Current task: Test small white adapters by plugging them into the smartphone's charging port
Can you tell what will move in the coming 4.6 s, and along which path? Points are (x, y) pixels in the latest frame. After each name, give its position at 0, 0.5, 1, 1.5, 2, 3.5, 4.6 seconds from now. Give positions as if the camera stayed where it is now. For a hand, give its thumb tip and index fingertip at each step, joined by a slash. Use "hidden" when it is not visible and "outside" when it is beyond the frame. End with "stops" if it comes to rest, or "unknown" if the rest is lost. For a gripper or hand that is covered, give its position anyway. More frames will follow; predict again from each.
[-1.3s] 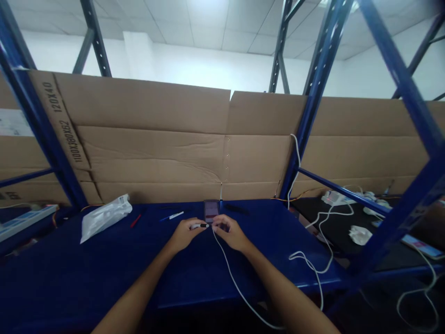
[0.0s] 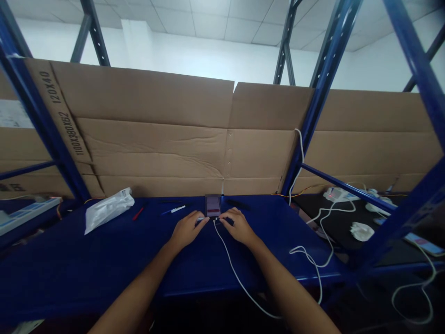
left hand: (208, 218)/(205, 223) (208, 220)/(207, 224) (204, 217)/(208, 218) (202, 213)/(204, 216) (200, 212)/(202, 216) (208, 221)/(210, 222) (207, 220)/(210, 221)
right hand: (220, 219)/(218, 220) (220, 221)/(217, 220) (231, 213)/(228, 210) (233, 222)/(231, 222) (234, 213)/(233, 215) (222, 220)/(221, 218) (231, 210)/(231, 227)

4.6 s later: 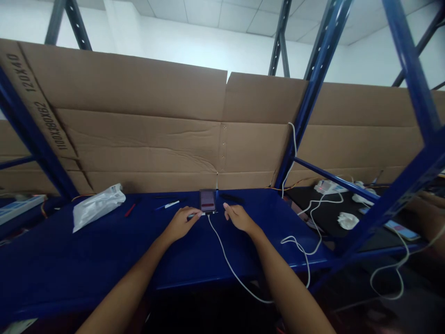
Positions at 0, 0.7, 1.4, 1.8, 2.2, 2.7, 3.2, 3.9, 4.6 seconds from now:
white pen with black grip: (197, 214) (199, 215) (198, 217) (199, 217) (197, 216) (199, 216) (197, 209) (204, 202) (203, 215)
left hand: (201, 214)/(204, 216) (202, 215)/(204, 216) (204, 217)/(207, 217) (204, 216)/(206, 219) (204, 215)/(205, 219) (204, 215)/(207, 216) (197, 205)/(195, 195) (198, 207)/(197, 196) (203, 217)/(208, 214)
right hand: (225, 204)/(225, 220) (218, 216)/(215, 215) (218, 209)/(220, 226) (217, 209)/(220, 226) (214, 214)/(216, 227) (215, 212)/(221, 219) (208, 220)/(210, 230) (220, 204)/(220, 210) (218, 208)/(219, 216)

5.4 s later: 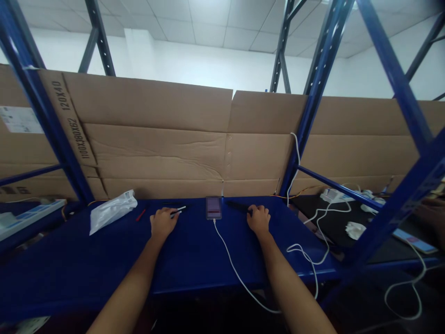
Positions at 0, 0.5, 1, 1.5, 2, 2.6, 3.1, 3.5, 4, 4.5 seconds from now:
black pen: hidden hidden (206, 222) (204, 221) (208, 223) (212, 219) (212, 219) (205, 219) (196, 225) (195, 222)
left hand: (178, 212)/(177, 211) (193, 213)/(195, 208) (210, 224)/(215, 219) (209, 220)/(212, 218) (212, 226)/(214, 222) (207, 219)/(201, 233) (204, 218)/(196, 231) (203, 217)/(205, 219) (201, 224)/(201, 228) (198, 223)/(201, 224)
right hand: (249, 214)/(249, 209) (247, 205)/(246, 208) (227, 211)/(231, 223) (224, 213)/(226, 225) (222, 215)/(225, 229) (221, 219)/(220, 219) (220, 219)/(218, 219) (230, 208)/(229, 212) (222, 223)/(221, 224) (232, 222)/(228, 222)

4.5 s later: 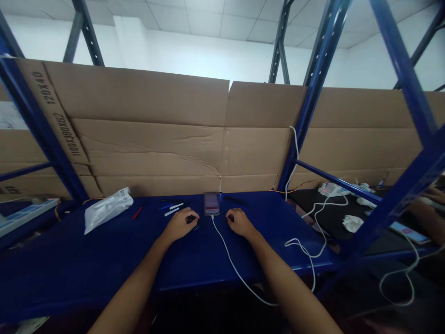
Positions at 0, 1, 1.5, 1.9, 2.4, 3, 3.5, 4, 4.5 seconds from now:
black pen: (193, 219) (209, 217) (209, 214) (211, 214) (209, 217) (224, 214) (225, 216) (211, 214) (210, 215)
left hand: (196, 220)/(199, 221) (204, 218)/(205, 217) (202, 216)/(202, 214) (202, 217)/(203, 214) (199, 212)/(192, 223) (196, 208)/(190, 220) (200, 210)/(199, 208) (202, 213)/(202, 208) (201, 214)/(203, 210)
right hand: (230, 218)/(226, 218) (216, 223)/(213, 219) (218, 223)/(217, 214) (222, 213)/(219, 213) (216, 222)/(215, 221) (218, 219)/(218, 218) (221, 215)/(225, 220) (221, 217)/(217, 214) (220, 218)/(216, 214)

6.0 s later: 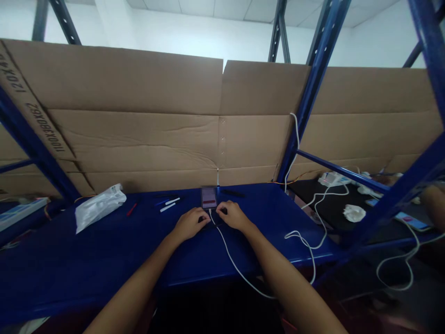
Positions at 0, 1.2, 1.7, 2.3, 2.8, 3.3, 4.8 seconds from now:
black pen: (206, 218) (206, 215) (204, 209) (207, 212) (207, 213) (208, 212) (193, 212)
left hand: (209, 219)/(210, 221) (207, 218)/(209, 220) (206, 208)/(206, 208) (208, 212)/(209, 210) (209, 213)/(209, 213) (209, 212)/(208, 212) (197, 211)/(198, 213)
right hand: (218, 211)/(216, 213) (219, 207)/(216, 203) (216, 209)/(214, 209) (212, 214)/(211, 214) (212, 213)/(210, 214) (212, 214)/(210, 213) (223, 211)/(222, 210)

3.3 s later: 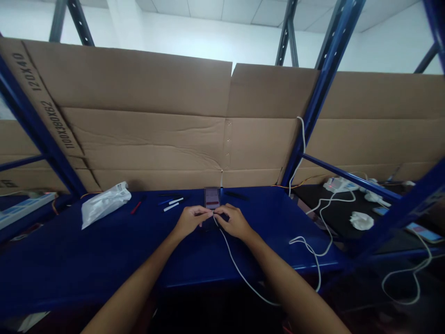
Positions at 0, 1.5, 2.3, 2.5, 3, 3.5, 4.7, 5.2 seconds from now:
black pen: (211, 214) (196, 213) (199, 214) (199, 214) (200, 214) (208, 213) (211, 212) (209, 215)
left hand: (212, 214)/(212, 214) (200, 212)/(201, 214) (203, 212)/(207, 211) (204, 212)/(207, 212) (204, 214)/(208, 213) (206, 214)/(210, 214) (206, 215)/(207, 217) (203, 215)/(205, 214)
right hand: (216, 216)/(213, 215) (227, 213)/(225, 212) (227, 214)/(225, 210) (228, 215)/(227, 212) (225, 210)/(224, 210) (222, 212)/(221, 213) (222, 210)/(219, 208) (220, 221)/(217, 217)

